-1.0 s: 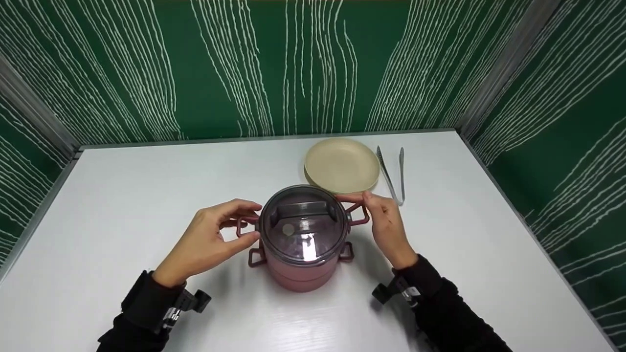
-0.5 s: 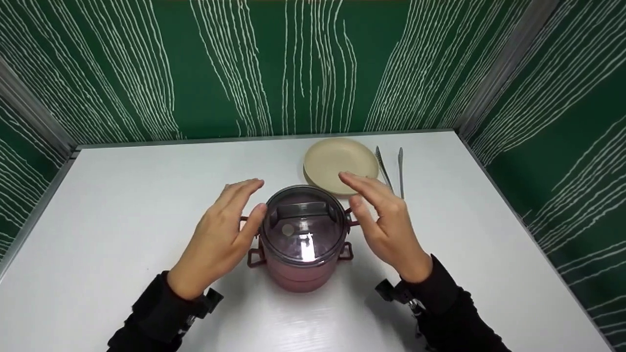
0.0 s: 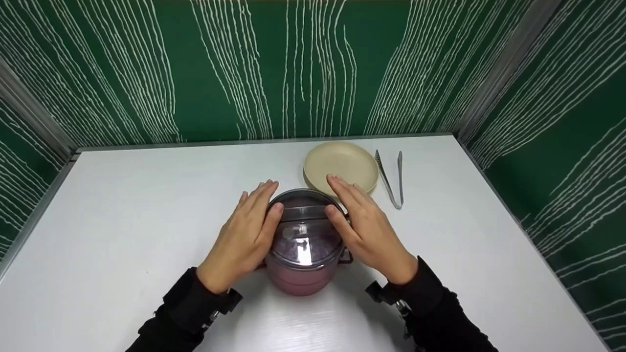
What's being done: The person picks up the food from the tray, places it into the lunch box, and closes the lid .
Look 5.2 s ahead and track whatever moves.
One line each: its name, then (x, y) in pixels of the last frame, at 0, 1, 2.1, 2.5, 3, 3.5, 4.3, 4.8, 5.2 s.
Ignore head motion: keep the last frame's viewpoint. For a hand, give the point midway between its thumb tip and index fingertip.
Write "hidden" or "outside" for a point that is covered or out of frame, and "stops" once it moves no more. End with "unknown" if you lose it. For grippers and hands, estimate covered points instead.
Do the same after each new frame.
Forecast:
left hand: (292, 192) (289, 191) (293, 197) (292, 198) (291, 196) (264, 221) (259, 263) stops
right hand: (341, 190) (342, 192) (342, 194) (340, 193) (341, 194) (355, 210) (369, 252) (366, 253) (362, 248)

